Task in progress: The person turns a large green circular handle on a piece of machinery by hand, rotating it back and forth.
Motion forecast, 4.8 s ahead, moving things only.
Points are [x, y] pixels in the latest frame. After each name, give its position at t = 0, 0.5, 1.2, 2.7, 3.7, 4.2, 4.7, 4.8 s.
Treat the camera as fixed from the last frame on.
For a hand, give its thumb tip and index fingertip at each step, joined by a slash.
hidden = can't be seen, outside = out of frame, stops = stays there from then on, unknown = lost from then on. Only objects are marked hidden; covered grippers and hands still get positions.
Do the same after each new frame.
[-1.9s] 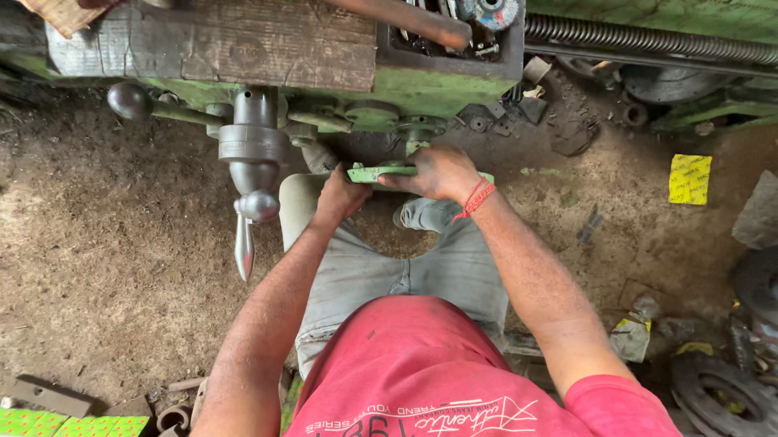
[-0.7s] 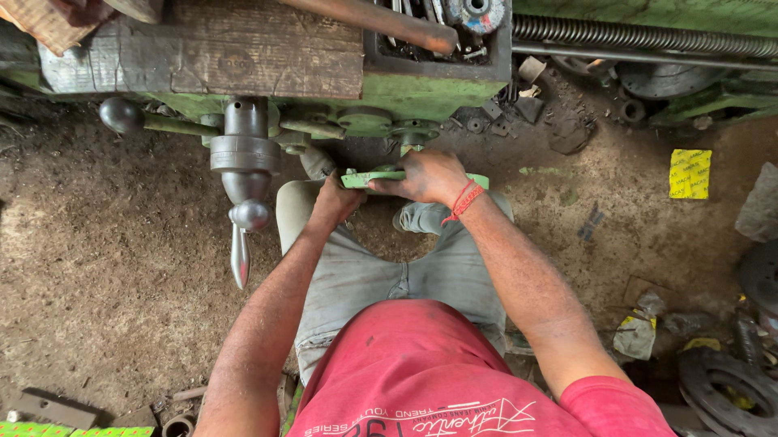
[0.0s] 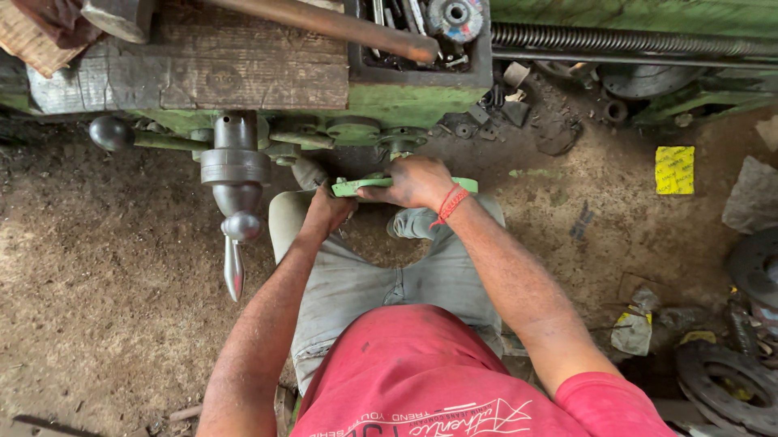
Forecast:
left hand: [354, 199]/[348, 186] [353, 198]/[352, 194] [352, 203]/[350, 200] [349, 205]/[350, 197] [349, 208]/[348, 198] [351, 210]/[348, 199] [350, 209]/[350, 205] [351, 210]/[351, 205]

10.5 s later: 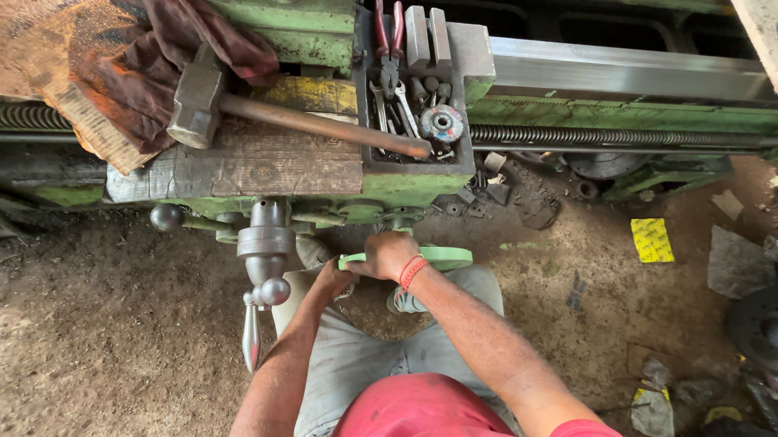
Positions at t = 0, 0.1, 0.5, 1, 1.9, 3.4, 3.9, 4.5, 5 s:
left hand: [355, 275]/[354, 265] [354, 274]/[355, 265] [354, 276]/[353, 266] [354, 272]/[354, 264] [357, 270]/[356, 263] [359, 274]/[360, 267] [360, 277]/[360, 265] [373, 262]/[360, 238] [361, 261]/[353, 248]
right hand: [347, 267]/[379, 259] [348, 268]/[379, 259] [347, 268]/[377, 260] [347, 269]/[376, 260] [345, 269]/[375, 259] [344, 269]/[373, 259] [377, 266]/[404, 258] [371, 267]/[397, 253] [368, 269]/[394, 252]

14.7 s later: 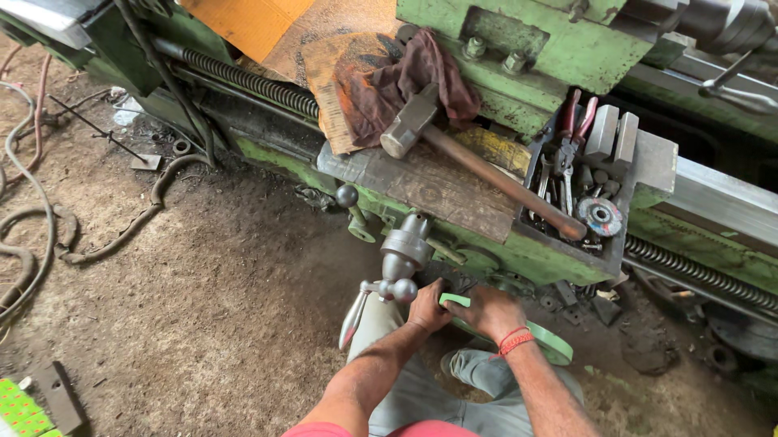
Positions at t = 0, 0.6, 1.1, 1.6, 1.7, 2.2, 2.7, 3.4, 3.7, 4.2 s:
green handwheel: [504, 328] [502, 327] [490, 320] [488, 319] [490, 319] [493, 321] [486, 319] stops
left hand: [451, 306]/[445, 288] [450, 307]/[446, 286] [454, 305]/[446, 285] [456, 305]/[445, 282] [459, 311]/[446, 285] [472, 314]/[454, 291] [460, 306]/[449, 300] [454, 311]/[444, 305] stops
right hand: [445, 307]/[475, 307] [443, 306]/[471, 307] [507, 322]/[525, 311] [503, 322]/[520, 311] [503, 323]/[522, 312] [499, 323]/[515, 311] [498, 322]/[515, 309] [512, 334]/[519, 318] [511, 334]/[520, 318] [510, 332]/[515, 312]

